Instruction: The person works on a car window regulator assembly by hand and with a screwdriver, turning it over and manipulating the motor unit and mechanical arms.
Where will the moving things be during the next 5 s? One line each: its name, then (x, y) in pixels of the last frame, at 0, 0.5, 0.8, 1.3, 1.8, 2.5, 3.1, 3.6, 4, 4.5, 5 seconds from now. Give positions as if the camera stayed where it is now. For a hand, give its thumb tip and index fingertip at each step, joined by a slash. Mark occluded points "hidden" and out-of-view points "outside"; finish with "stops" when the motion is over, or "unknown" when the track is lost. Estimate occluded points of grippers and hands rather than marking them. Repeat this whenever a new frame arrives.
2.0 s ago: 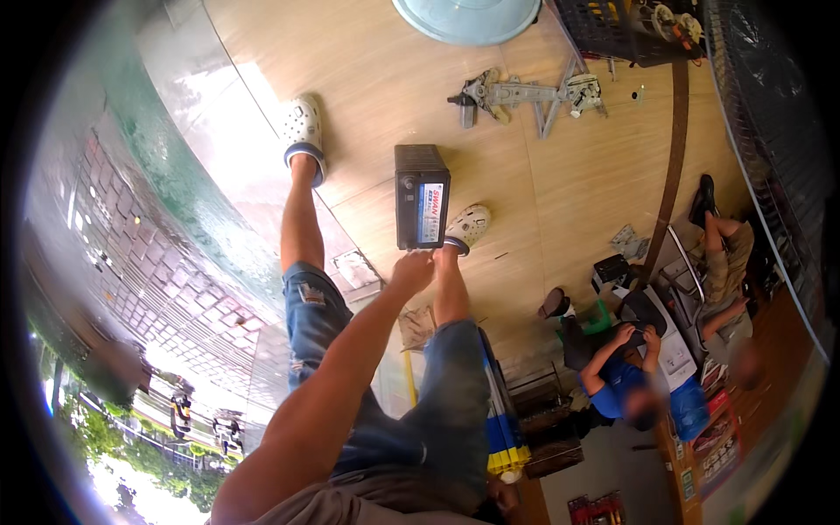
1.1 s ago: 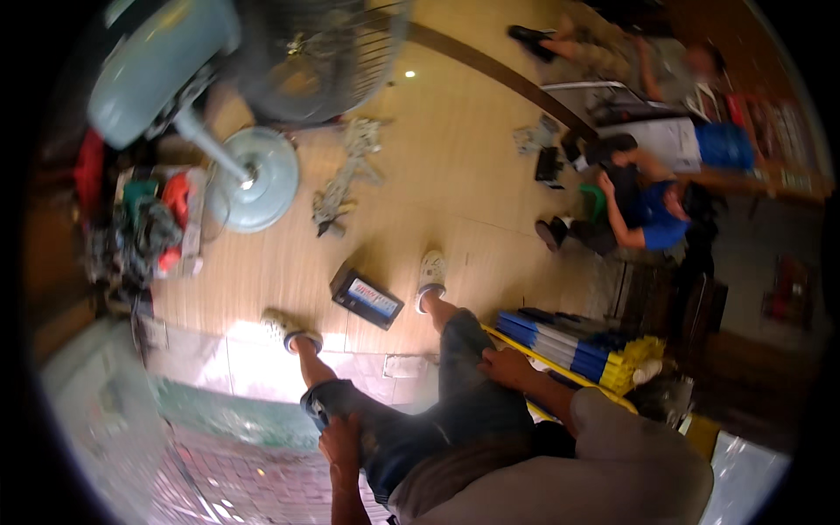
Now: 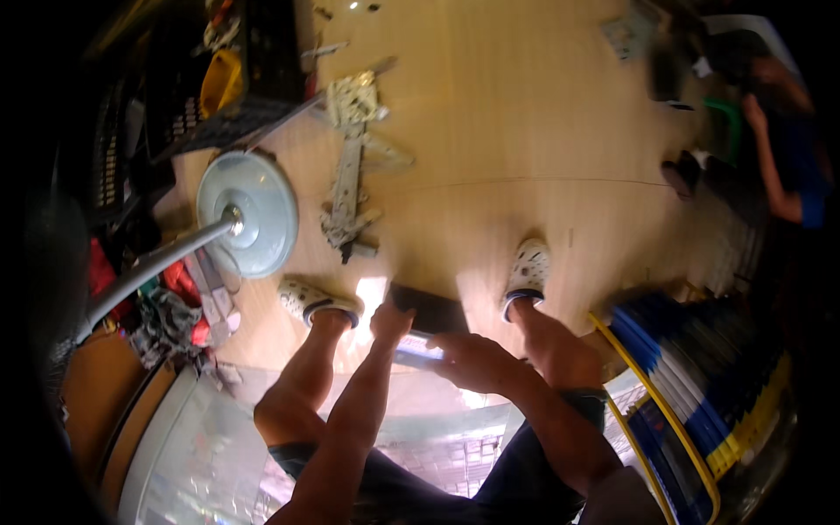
black car battery: (425, 325) (429, 329) (421, 316) (414, 321) (406, 326) stops
red-handled screwdriver: (312, 76) (312, 76) (312, 76) (312, 76) (312, 76) (305, 52) (315, 46) (338, 19) outside (406, 67) (364, 142)
left hand: (417, 306)/(393, 285) (414, 319)/(393, 298) (410, 306)/(398, 305) (415, 300)/(406, 295) (383, 260)/(366, 249) (275, 275)/(274, 255) (275, 277)/(274, 250) (486, 452)/(495, 427) (507, 517)/(523, 504) (263, 288)/(261, 264) (205, 255)/(195, 244)
right hand: (438, 367)/(445, 352) (419, 279)/(425, 264) (387, 234)/(393, 215) (406, 215)/(406, 193) (381, 133)/(398, 123) (302, 71)/(315, 66) (311, 66)/(319, 63) (336, 19)/(339, 35) outside (358, 120)/(368, 129) (373, 137)/(389, 139)

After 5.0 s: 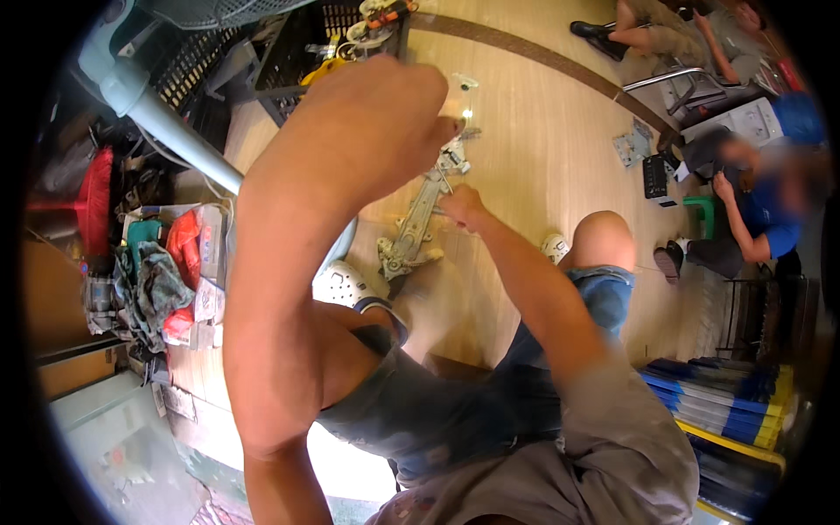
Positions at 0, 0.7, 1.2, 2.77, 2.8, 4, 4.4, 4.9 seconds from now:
red-handled screwdriver: (449, 194) (586, 336) (574, 352) (573, 400) (573, 400) (607, 384) (611, 360) (553, 175)
left hand: (455, 116)/(430, 112) (518, 125)/(503, 115) (514, 151)/(504, 132) (536, 209)/(523, 192) (532, 211)/(519, 194) (532, 309)/(506, 302) (514, 237)/(495, 224) (467, 188)/(455, 163)
right hand: (454, 194)/(464, 201) (560, 345)/(571, 333) (563, 357)/(556, 359) (549, 407)/(553, 412) (549, 406)/(553, 412) (581, 401)/(573, 406) (593, 379)/(594, 375) (560, 187)/(554, 172)

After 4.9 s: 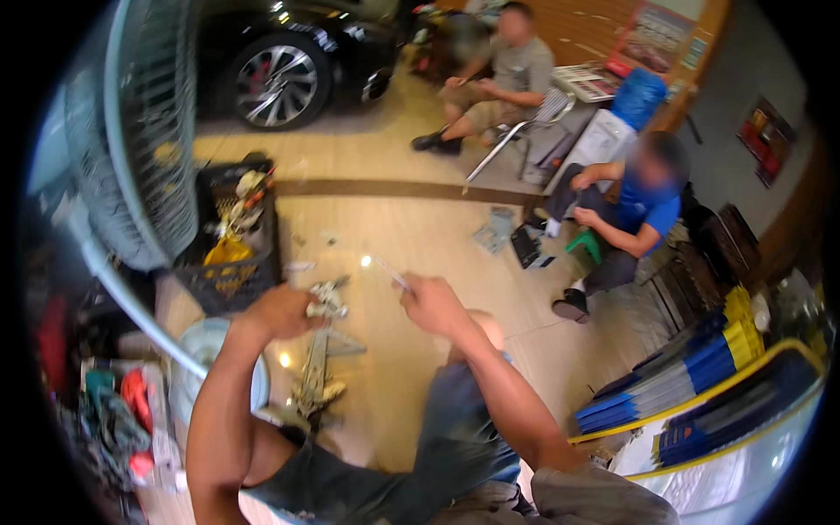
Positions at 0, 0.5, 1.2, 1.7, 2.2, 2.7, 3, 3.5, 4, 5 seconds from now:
metal window regulator with motor: (316, 354) (316, 354) (316, 354) (316, 354) (357, 325) (353, 336) (366, 339) (379, 312) (392, 317) (486, 280)
red-handled screwdriver: (396, 277) (372, 361) hidden hidden (360, 363) (370, 394) (362, 400) (370, 379) (383, 343) (417, 305)
left hand: (329, 305)/(320, 290) (280, 319)/(271, 296) (346, 356)/(352, 313) (344, 366)/(344, 329) (331, 368)/(330, 335) (327, 378)/(321, 359) (320, 385)/(310, 368) (305, 333)/(291, 324) (292, 272)/(280, 280) (392, 253)/(398, 289)
right hand: (409, 284)/(403, 274) (347, 361)/(349, 366) (313, 361)/(323, 376) (324, 365)/(331, 376) (357, 364)/(364, 367) (363, 411)/(376, 401) (361, 418)/(369, 406) (334, 415)/(340, 412) (362, 315)/(370, 335) (402, 266)/(392, 299)

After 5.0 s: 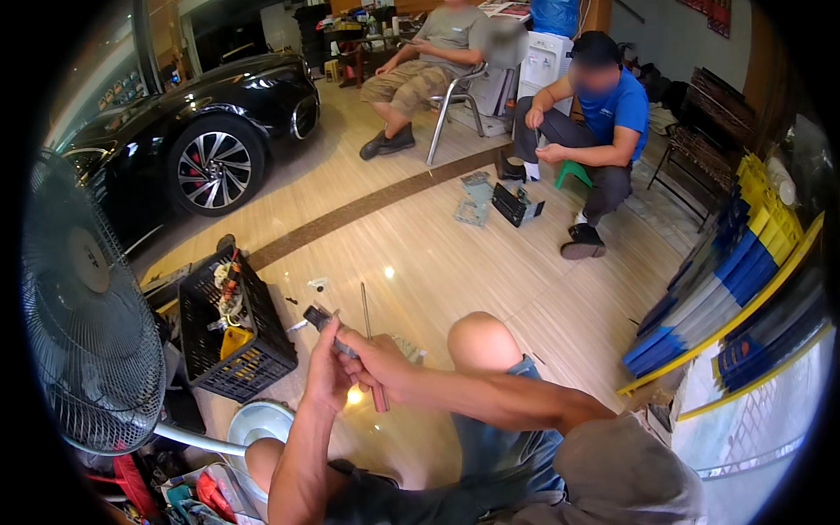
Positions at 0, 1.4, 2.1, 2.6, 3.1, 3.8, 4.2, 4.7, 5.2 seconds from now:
metal window regulator with motor: (357, 346) (306, 353) (289, 365) (300, 352) (307, 348) (299, 352) stops
red-handled screwdriver: (371, 354) (349, 315) (336, 356) (348, 351) (357, 347) (349, 348) stops
left hand: (328, 315)/(352, 343) (300, 412)/(305, 402) (268, 409)/(277, 403) (283, 390)/(288, 389) stops
right hand: (338, 326)/(347, 358) (377, 332)/(371, 331) (349, 363)/(346, 358) (366, 357)/(368, 353) stops

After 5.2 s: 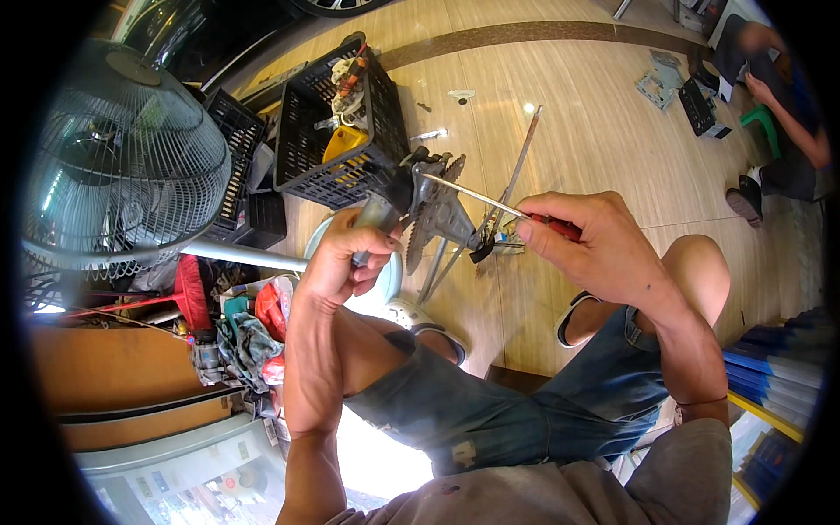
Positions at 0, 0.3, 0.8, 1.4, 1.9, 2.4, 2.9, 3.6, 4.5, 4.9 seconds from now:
red-handled screwdriver: (509, 209) (511, 209) (511, 212) (518, 204) (514, 207) (517, 208) (520, 207) (495, 217) (496, 211) (526, 191)
right hand: (535, 230)/(533, 222) (535, 228)/(536, 221) (531, 231)/(530, 221) (540, 225)/(537, 210) (539, 226)/(536, 214) (539, 227)/(538, 212) (543, 228)/(541, 216) (528, 236)/(513, 255) (526, 235)/(521, 224) (577, 162)/(564, 152)

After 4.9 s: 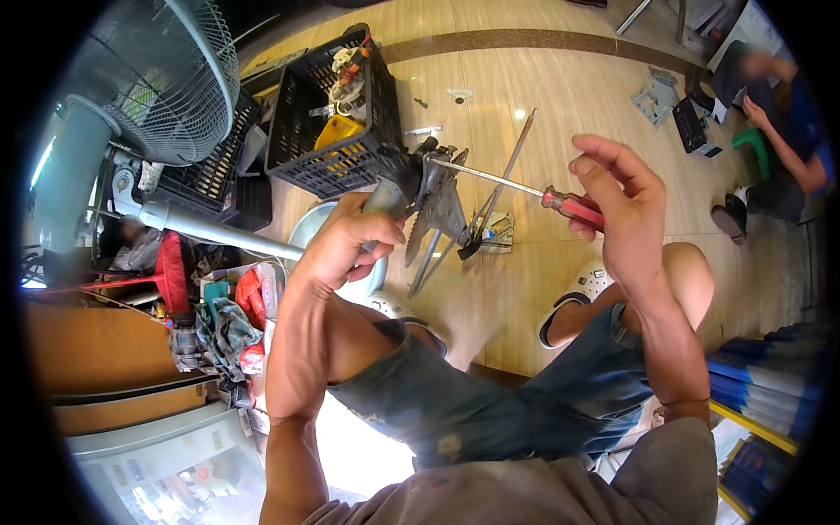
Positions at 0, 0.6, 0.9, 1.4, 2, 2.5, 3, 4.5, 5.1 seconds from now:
metal window regulator with motor: (437, 207) (432, 209) (430, 213) (462, 222) (410, 217) (392, 206) (381, 206) (413, 211) (421, 212)
red-handled screwdriver: (528, 190) (512, 194) (506, 201) (527, 222) (485, 201) hidden hidden (467, 193) (490, 208)
left hand: (394, 231)/(393, 228) (388, 232)/(390, 226) (383, 239)/(385, 232) (376, 235)/(375, 239) (341, 226)/(353, 222) (289, 202)/(305, 195) (288, 205)/(304, 196) (350, 243)/(352, 242) (373, 247)/(375, 242)
right hand: (579, 166)/(566, 156) (538, 210)/(541, 191) (531, 224)/(525, 215) (532, 224)/(529, 235) (527, 221)/(527, 222) (445, 191)/(445, 187) (400, 163)/(405, 168) (504, 229)/(509, 214) (515, 225)/(515, 208)

